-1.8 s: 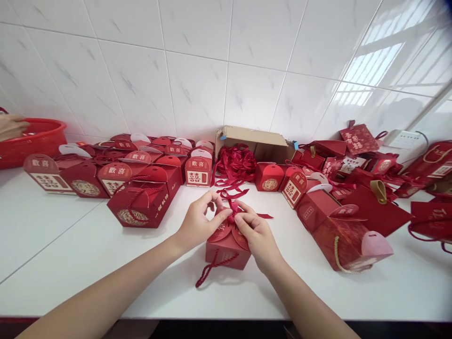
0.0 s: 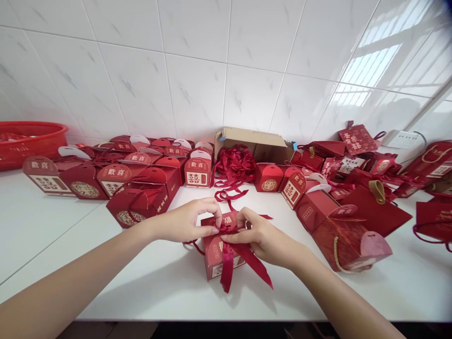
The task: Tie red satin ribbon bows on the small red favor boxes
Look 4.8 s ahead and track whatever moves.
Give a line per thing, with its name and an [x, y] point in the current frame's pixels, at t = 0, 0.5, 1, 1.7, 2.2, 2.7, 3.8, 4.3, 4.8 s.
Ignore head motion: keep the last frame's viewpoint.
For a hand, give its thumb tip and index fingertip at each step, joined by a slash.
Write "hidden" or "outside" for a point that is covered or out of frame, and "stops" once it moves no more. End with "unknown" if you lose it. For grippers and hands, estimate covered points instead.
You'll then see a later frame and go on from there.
red favor box with cream label and cord handle: [226, 250] [227, 252] [228, 252] [229, 249] [229, 249] [226, 247] hidden [423, 184] hidden
red satin ribbon: [227, 234] [227, 235] [229, 228] [232, 226] [234, 225] [234, 227] hidden hidden hidden
left hand: [220, 228]/[218, 228] [230, 225]/[216, 231] [233, 220]/[223, 226] [234, 224]/[217, 228] [235, 220]/[231, 225] [233, 225]/[209, 219] [217, 202]/[215, 197] [216, 202]/[213, 196] [215, 208]/[215, 201]
right hand: [238, 242]/[219, 243] [233, 244]/[220, 246] [239, 222]/[240, 219] [248, 217]/[265, 218] [250, 216]/[267, 220] [250, 218]/[271, 228] unknown

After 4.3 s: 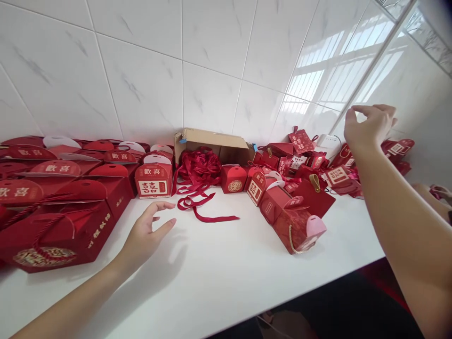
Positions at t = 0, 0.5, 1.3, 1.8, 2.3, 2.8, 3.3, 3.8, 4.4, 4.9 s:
small red favor box with gold emblem: [234, 179] [234, 179] [234, 179] [234, 179] [236, 178] [198, 206] [191, 213] [190, 214] [188, 210] [187, 217]
red satin ribbon: [189, 202] [189, 202] [188, 214] [236, 188] [283, 183] [246, 192] [222, 201] [211, 205] [201, 194] [214, 185]
red satin ribbon: [212, 218] [212, 218] [198, 229] [242, 205] [273, 217] [263, 231] [255, 260] stops
left hand: [176, 216]/[173, 209] [176, 223]/[176, 214] [173, 220]/[178, 227] [193, 210]/[183, 225] [233, 176]/[231, 174] [201, 208]/[196, 211] [192, 209]/[188, 212] [197, 205]/[194, 204] [192, 188]/[196, 167] [183, 200]/[178, 200]
right hand: [345, 106]/[348, 111] [218, 216]/[216, 204] [195, 213]/[205, 217] [304, 134]/[304, 146] [292, 141]/[292, 136] [229, 184]/[223, 180] [216, 193]/[212, 194] [209, 202]/[206, 205] [200, 185]/[197, 189] [216, 174]/[217, 182]

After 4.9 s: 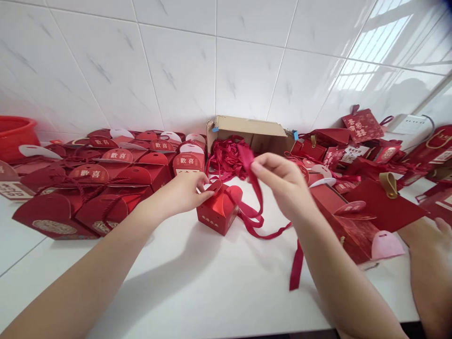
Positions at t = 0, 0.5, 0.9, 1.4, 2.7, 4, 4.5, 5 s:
small red favor box with gold emblem: [219, 209] [225, 211] [225, 213] [229, 218] [224, 253] stops
red satin ribbon: [251, 179] [235, 195] [230, 196] [229, 202] [223, 218] [225, 215] [226, 218] [237, 228]
left hand: [215, 190]/[210, 189] [215, 186]/[214, 181] [213, 188]/[216, 179] [218, 192]/[220, 196] [205, 209]/[183, 220] [169, 206]/[178, 201] [148, 184]/[151, 180] [177, 136]/[186, 136]
right hand: [255, 166]/[256, 175] [230, 186]/[230, 193] [226, 191]/[225, 198] [224, 197]/[224, 205] [252, 220]/[265, 227] [279, 208]/[274, 208] [305, 184]/[303, 185] [289, 157]/[280, 154]

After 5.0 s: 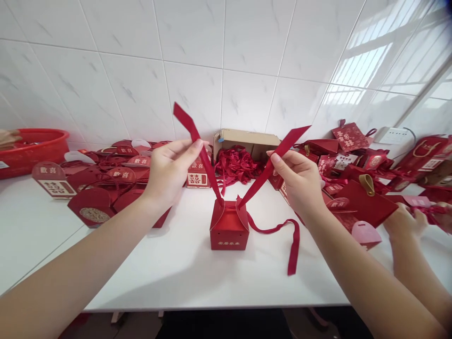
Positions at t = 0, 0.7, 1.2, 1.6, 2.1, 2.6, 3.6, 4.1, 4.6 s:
red satin ribbon: [240, 202] [245, 189] [245, 149] [234, 172] [237, 180] [233, 211] [233, 214] [242, 206] [241, 201]
left hand: [203, 142]/[207, 143] [235, 146]/[234, 146] [243, 151]/[236, 151] [232, 159]/[232, 149] [202, 170]/[203, 165] [211, 210]/[209, 206] [224, 215]/[200, 217] [244, 213]/[239, 198] [235, 196]/[229, 180]
right hand: [273, 155]/[268, 154] [262, 136]/[253, 142] [244, 149]/[241, 147] [244, 167]/[233, 172] [276, 179]/[272, 183] [260, 206]/[259, 208] [251, 213]/[262, 222] [261, 203]/[259, 211] [240, 207]/[235, 200]

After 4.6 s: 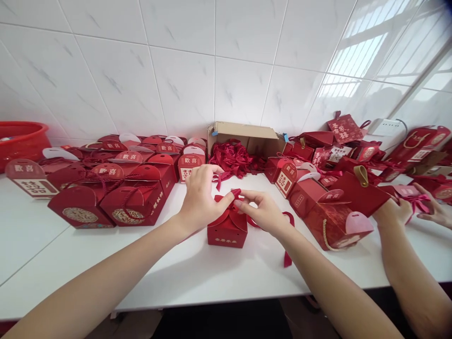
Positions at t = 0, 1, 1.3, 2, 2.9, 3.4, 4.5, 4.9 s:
small red favor box with gold emblem: [227, 226] [230, 225] [232, 226] [224, 229] [215, 229] [212, 232] [221, 232] [226, 229]
red satin ribbon: [235, 197] [216, 199] [230, 190] [223, 203] [225, 204] [226, 201] [226, 210] [224, 213]
left hand: [229, 192]/[223, 176] [232, 187]/[225, 201] [235, 179]/[236, 176] [226, 205]/[218, 206] [220, 205]/[219, 206] [222, 202]/[217, 199] [225, 212]/[226, 212] [224, 212]/[224, 213]
right hand: [235, 203]/[230, 196] [225, 208]/[220, 212] [226, 203]/[228, 218] [229, 202]/[227, 201] [228, 203]/[228, 213] [227, 205]/[223, 212] [242, 219]/[243, 210] [232, 206]/[223, 203]

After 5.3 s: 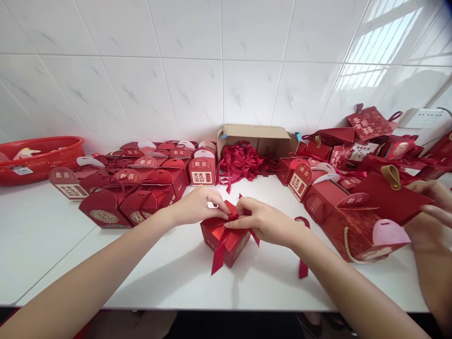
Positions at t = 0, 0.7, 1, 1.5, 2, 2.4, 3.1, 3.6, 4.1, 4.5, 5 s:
red satin ribbon: [229, 223] [234, 218] [233, 216] [233, 216] [231, 217] [231, 219] [226, 214] [234, 210] [235, 213] [236, 213] [233, 217]
left hand: [229, 216]/[233, 218] [224, 203]/[228, 214] [223, 212]/[223, 215] [227, 216]/[217, 217] [229, 211]/[222, 214] [227, 218]/[223, 218] [227, 207]/[216, 212] [235, 208]/[229, 214] [234, 217]/[227, 216] [237, 215]/[230, 220] [235, 220]/[231, 222]
right hand: [242, 223]/[224, 228] [238, 222]/[223, 229] [241, 224]/[223, 227] [240, 223]/[223, 228] [240, 223]/[222, 227] [242, 223]/[223, 227] [241, 217]/[223, 218] [244, 207]/[239, 208] [247, 204]/[244, 205] [247, 205]/[250, 197] [248, 205]/[259, 205]

